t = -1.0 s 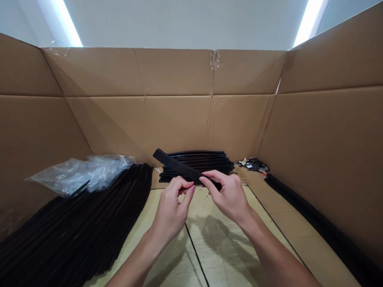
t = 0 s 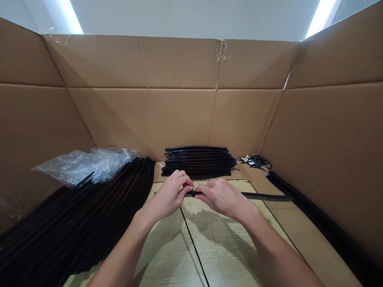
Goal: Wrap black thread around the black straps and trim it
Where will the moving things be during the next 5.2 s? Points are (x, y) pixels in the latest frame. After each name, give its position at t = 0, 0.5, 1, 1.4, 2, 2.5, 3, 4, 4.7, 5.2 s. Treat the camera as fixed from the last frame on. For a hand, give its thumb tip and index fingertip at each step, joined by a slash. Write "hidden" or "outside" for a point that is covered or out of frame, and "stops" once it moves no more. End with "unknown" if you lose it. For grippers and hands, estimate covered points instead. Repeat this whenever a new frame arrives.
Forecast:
curved black strap: (230, 195) (222, 193) (206, 181) (208, 182) (211, 187) (215, 197) (220, 200) (219, 202) (219, 201) (220, 198)
black thread: (193, 243) (167, 237) (200, 227) (209, 233) (195, 239) (198, 240) (203, 240) (206, 242) stops
left hand: (191, 185)/(192, 192) (179, 184)/(178, 184) (203, 198)/(205, 179) (200, 185)/(201, 184) (196, 185)/(196, 186) (192, 190)/(184, 197) (194, 202)/(193, 193) (202, 206)/(196, 208) (206, 204)/(198, 201) (208, 201)/(201, 201)
right hand: (197, 196)/(197, 192) (200, 193)/(192, 191) (203, 182)/(198, 178) (203, 181)/(199, 176) (203, 186)/(199, 173) (203, 201)/(191, 181) (203, 204)/(194, 189) (208, 209)/(195, 198) (211, 209)/(204, 203) (210, 201)/(202, 186)

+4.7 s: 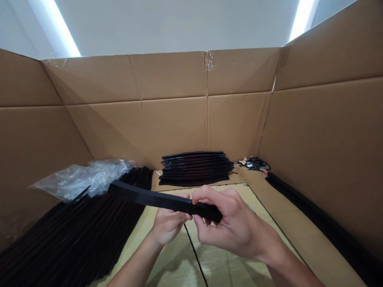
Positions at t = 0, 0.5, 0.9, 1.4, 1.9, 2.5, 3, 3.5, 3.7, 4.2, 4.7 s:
curved black strap: (206, 210) (206, 207) (206, 201) (200, 192) (195, 183) (196, 192) (194, 190) (191, 193) (189, 193) (194, 197) (195, 191)
black thread: (196, 254) (195, 254) (194, 251) (189, 251) (187, 251) (177, 253) (180, 255) (174, 249) (174, 250) (172, 251) (175, 254)
left hand: (193, 215)/(188, 211) (195, 210)/(191, 211) (191, 197)/(192, 199) (190, 187)/(186, 197) (192, 191)/(189, 189) (190, 190)/(186, 187) (188, 187)/(180, 194) (188, 191)/(176, 190) (187, 191)/(175, 191) (185, 191)/(175, 194) (190, 194)/(176, 192)
right hand: (199, 219)/(190, 213) (196, 210)/(189, 195) (193, 196)/(184, 192) (195, 191)/(184, 186) (194, 189)/(184, 172) (189, 197)/(182, 180) (187, 196)/(187, 181) (188, 199)/(182, 181) (186, 200)/(177, 187) (187, 203)/(183, 185) (190, 194)/(182, 187)

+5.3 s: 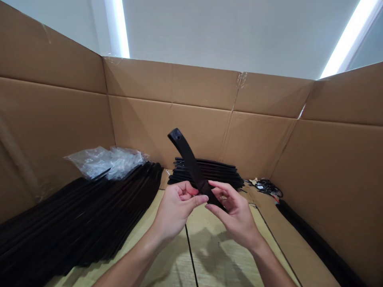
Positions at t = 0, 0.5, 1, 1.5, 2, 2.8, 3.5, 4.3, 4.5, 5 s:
curved black strap: (214, 201) (213, 202) (215, 198) (218, 200) (218, 203) (219, 199) (215, 205) (214, 206) (210, 210) (210, 205)
black thread: (191, 255) (191, 254) (196, 249) (196, 256) (194, 252) (196, 257) (194, 255) (194, 250) stops
left hand: (211, 196)/(193, 199) (209, 195)/(195, 198) (209, 191)/(204, 194) (214, 197)/(207, 196) (210, 192)/(204, 189) (215, 198)/(201, 196) (211, 198)/(200, 201) (203, 191)/(193, 203) (203, 191)/(193, 202) (208, 202)/(196, 192)
right hand: (207, 204)/(206, 186) (205, 205)/(204, 198) (209, 198)/(205, 193) (212, 201)/(209, 195) (210, 202)/(208, 181) (211, 197)/(206, 189) (209, 213)/(208, 183) (206, 211)/(207, 185) (201, 214)/(202, 207) (203, 204)/(200, 187)

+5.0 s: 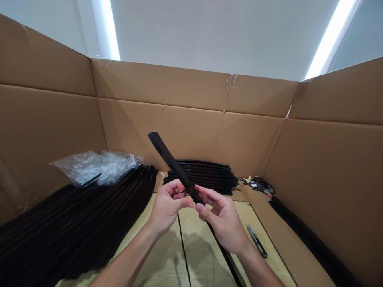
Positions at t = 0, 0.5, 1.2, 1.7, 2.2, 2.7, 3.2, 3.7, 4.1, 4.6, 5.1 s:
curved black strap: (202, 205) (202, 215) (207, 213) (208, 210) (202, 197) (206, 206) (205, 208) (201, 209) (204, 210) (197, 200) (203, 206)
black thread: (184, 250) (188, 253) (191, 253) (191, 255) (188, 256) (188, 254) (190, 252) (188, 252) (191, 252) (187, 253) (187, 254)
left hand: (199, 202)/(188, 194) (196, 214)/(194, 204) (199, 199)/(186, 204) (199, 189)/(187, 205) (200, 191)/(191, 190) (204, 205)/(196, 200) (201, 198)/(188, 200) (201, 205)/(188, 198) (195, 193)/(183, 202) (203, 204)/(189, 196) (203, 202)/(184, 202)
right hand: (194, 205)/(192, 188) (197, 207)/(203, 211) (204, 192)/(208, 208) (205, 191)/(208, 204) (195, 200)/(200, 198) (194, 220)/(206, 208) (204, 191)/(204, 206) (193, 215)/(193, 201) (199, 204)/(205, 205) (192, 215)/(193, 193) (193, 216)/(208, 210)

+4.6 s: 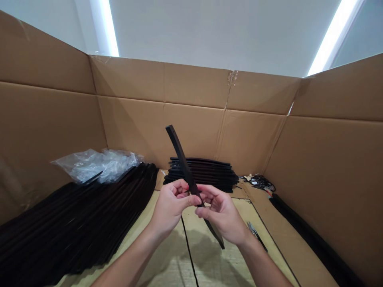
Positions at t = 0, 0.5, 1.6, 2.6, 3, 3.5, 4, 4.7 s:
curved black strap: (199, 198) (204, 204) (203, 207) (200, 195) (204, 201) (200, 201) (202, 204) (202, 194)
left hand: (205, 201)/(190, 194) (204, 200)/(186, 200) (204, 202)/(192, 197) (203, 197)/(186, 193) (206, 206)/(187, 198) (203, 200)/(187, 195) (202, 208)/(197, 204) (203, 198)/(189, 191)
right hand: (194, 213)/(195, 191) (195, 214)/(210, 208) (191, 214)/(196, 201) (197, 204)/(196, 191) (192, 217)/(207, 203) (202, 205)/(200, 195) (205, 205)/(212, 209) (201, 201)/(200, 191)

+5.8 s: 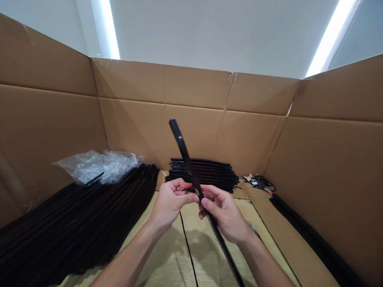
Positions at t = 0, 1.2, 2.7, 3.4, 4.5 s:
left hand: (204, 199)/(191, 190) (201, 189)/(190, 200) (206, 194)/(191, 200) (205, 197)/(192, 194) (199, 186)/(190, 196)
right hand: (200, 202)/(196, 190) (212, 186)/(212, 199) (209, 188)/(207, 205) (196, 203)/(197, 192) (206, 191)/(206, 198)

